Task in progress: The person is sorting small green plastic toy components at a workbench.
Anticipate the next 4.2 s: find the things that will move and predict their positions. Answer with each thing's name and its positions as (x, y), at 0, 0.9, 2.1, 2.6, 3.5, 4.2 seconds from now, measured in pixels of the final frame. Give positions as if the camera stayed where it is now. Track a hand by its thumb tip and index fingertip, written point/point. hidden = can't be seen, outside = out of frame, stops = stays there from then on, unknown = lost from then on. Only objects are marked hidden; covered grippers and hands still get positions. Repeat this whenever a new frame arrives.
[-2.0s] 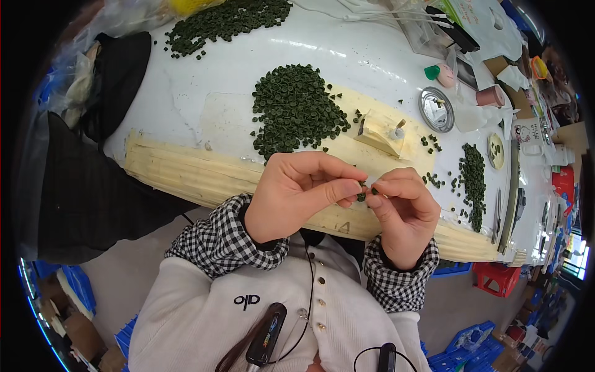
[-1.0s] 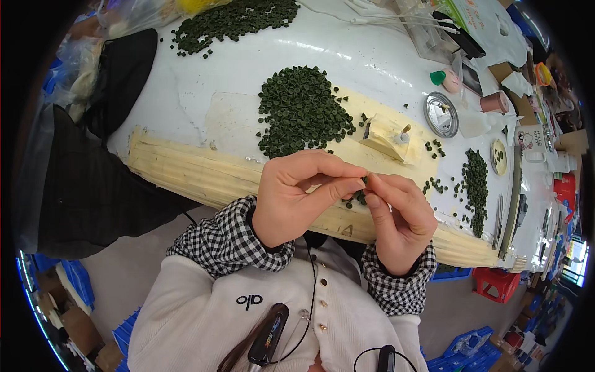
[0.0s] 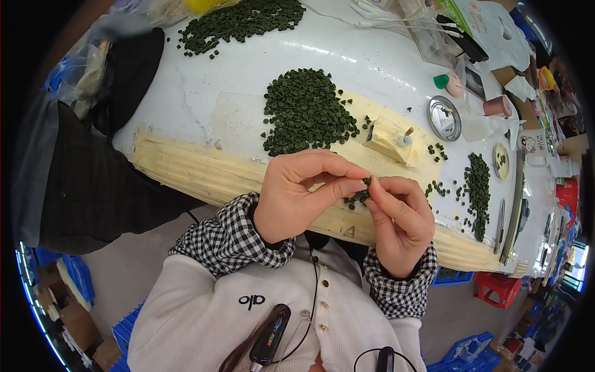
needle glue applicator: (409, 132) (409, 132) (409, 132) (409, 132) (412, 137) (396, 162)
green plastic shell piece: (367, 181) (366, 182) (354, 165) (351, 164) (361, 160) (366, 165)
left hand: (352, 189)/(362, 175) (347, 188)/(360, 178) (339, 172)/(345, 157) (340, 172)/(345, 154) (346, 169)/(354, 155) (351, 175)/(360, 159)

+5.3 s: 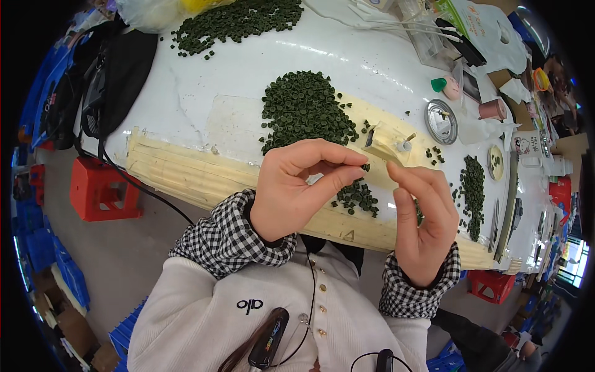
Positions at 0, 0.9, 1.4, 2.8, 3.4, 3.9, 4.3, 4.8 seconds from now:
green plastic shell piece: (365, 167) (367, 175) (368, 175) (356, 184) hidden hidden hidden hidden
green plastic shell piece: hidden hidden hidden hidden hidden (342, 175) (365, 188) (368, 185)
small green plastic insert: hidden hidden hidden hidden hidden hidden (398, 197) (376, 193)
left hand: (352, 177)/(358, 162) (350, 181)/(364, 169) (352, 182)/(363, 168) (341, 187)/(352, 179) (329, 160)/(334, 153) (337, 182)/(342, 168) (351, 192)/(364, 182) (356, 190)/(364, 179)
right hand: (399, 190)/(399, 163) (372, 205)/(371, 177) (372, 203)/(373, 177) (390, 196)/(394, 171) (428, 196)/(430, 184) (419, 206)/(422, 204) (394, 204)/(403, 197) (378, 202)/(386, 187)

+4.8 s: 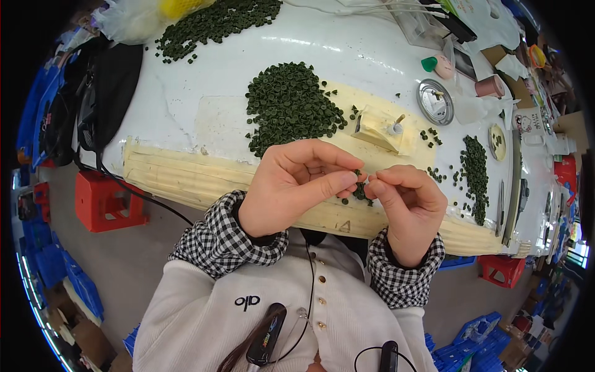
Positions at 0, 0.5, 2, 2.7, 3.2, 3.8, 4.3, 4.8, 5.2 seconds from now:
needle glue applicator: (400, 120) (400, 120) (400, 120) (400, 120) (400, 120) (400, 120) (400, 120) (433, 150) (384, 162)
small green plastic insert: (368, 180) (380, 175) (363, 169) hidden hidden hidden hidden hidden hidden
right hand: (371, 190)/(378, 173) (379, 185)/(381, 167) (364, 189)/(366, 167) stops

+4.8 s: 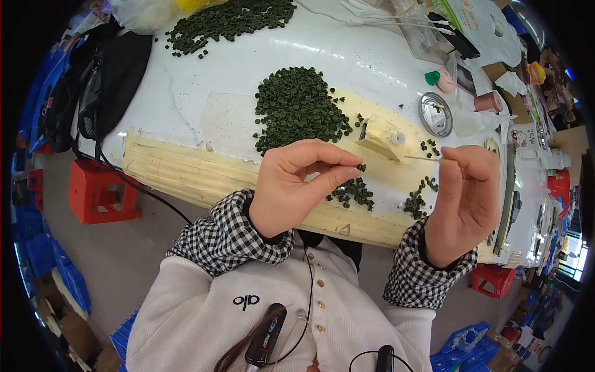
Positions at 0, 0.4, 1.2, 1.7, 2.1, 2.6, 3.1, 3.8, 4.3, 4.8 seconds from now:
needle glue applicator: (435, 160) (389, 168) (405, 132) stops
green plastic shell piece: (361, 167) (362, 171) (361, 169) (361, 168) (362, 172) (364, 175) (335, 186) hidden hidden hidden
left hand: (347, 177)/(355, 164) (347, 179)/(357, 165) (346, 177)/(355, 165) (343, 177)/(354, 164) (343, 179)/(358, 166) (345, 180)/(360, 169) (319, 188)/(330, 180) (316, 155)/(315, 148) (342, 176)/(346, 166) (342, 177)/(360, 168)
right hand: (432, 155)/(441, 150) (392, 163)/(397, 156) (412, 133)/(420, 130) (372, 198)/(372, 169) (370, 200)/(367, 175) (374, 200)/(375, 175) (416, 200)/(421, 198) (401, 199)/(408, 195) (388, 200)/(395, 195) (376, 199)/(377, 183)

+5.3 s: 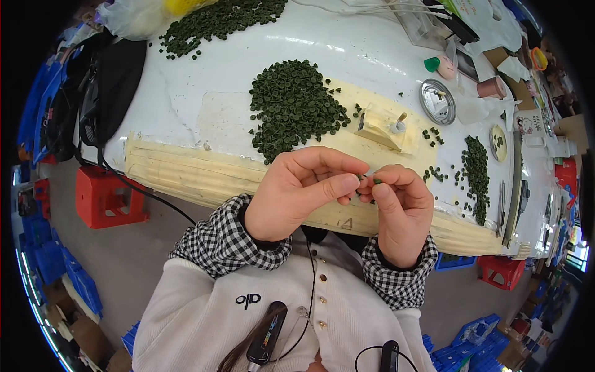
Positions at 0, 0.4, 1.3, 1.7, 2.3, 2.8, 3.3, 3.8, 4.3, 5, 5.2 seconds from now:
needle glue applicator: (402, 118) (402, 118) (402, 118) (402, 118) (402, 118) (402, 118) (402, 118) (439, 147) (384, 166) (403, 121) (403, 117)
green plastic shell piece: (360, 178) (363, 180) (363, 178) (362, 175) (360, 173) (361, 178) (355, 168) (356, 168) (356, 171) (354, 169) (352, 166)
small green plastic insert: (377, 180) (372, 180) (366, 178) hidden hidden hidden hidden hidden hidden hidden hidden
left hand: (349, 180)/(359, 169) (353, 185)/(362, 173) (348, 187)/(359, 173) (348, 184)/(362, 168) (346, 181)/(355, 167) (347, 185)/(359, 173) (343, 178)/(351, 163) stops
right hand: (377, 188)/(376, 175) (370, 188)/(375, 177) (366, 200)/(368, 180) (366, 198)/(369, 177) (363, 199)/(365, 174) (364, 202)/(363, 180) (422, 136)/(432, 118) (436, 146)/(446, 137) (385, 161)/(387, 153) (413, 123)/(418, 116) (418, 139)/(423, 121)

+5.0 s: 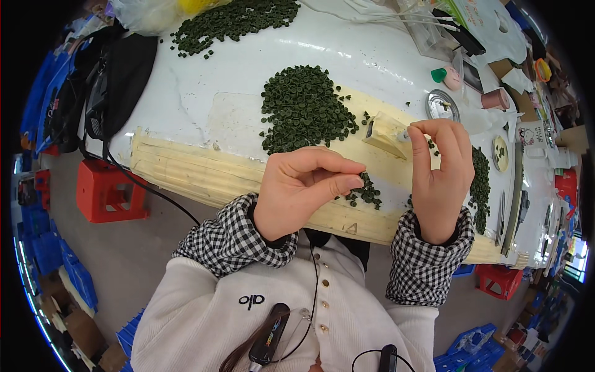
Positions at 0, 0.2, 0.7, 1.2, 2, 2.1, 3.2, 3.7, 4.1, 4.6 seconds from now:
green plastic shell piece: (363, 175) (361, 172) (362, 174) (363, 178) (338, 186) (338, 186) hidden hidden hidden hidden
green plastic shell piece: hidden hidden hidden hidden hidden hidden (340, 164) (364, 181) (366, 183) (368, 185)
small green plastic insert: hidden hidden hidden hidden hidden hidden (376, 198) (383, 188) (383, 186) (377, 189)
left hand: (351, 185)/(360, 168) (351, 183)/(359, 166) (350, 183)/(359, 167) (347, 187)/(358, 174) (324, 193)/(335, 182) (317, 183)/(328, 174) (335, 169)/(337, 160) (356, 188)/(366, 174) unknown
right hand: (420, 132)/(425, 126) (424, 149)/(430, 131) (367, 203)/(366, 175) (369, 207)/(366, 181) (420, 201)/(425, 197) (417, 197)/(423, 196) (379, 207)/(383, 195) (379, 200)/(383, 179) (379, 198)/(381, 179) (372, 198)/(379, 186)

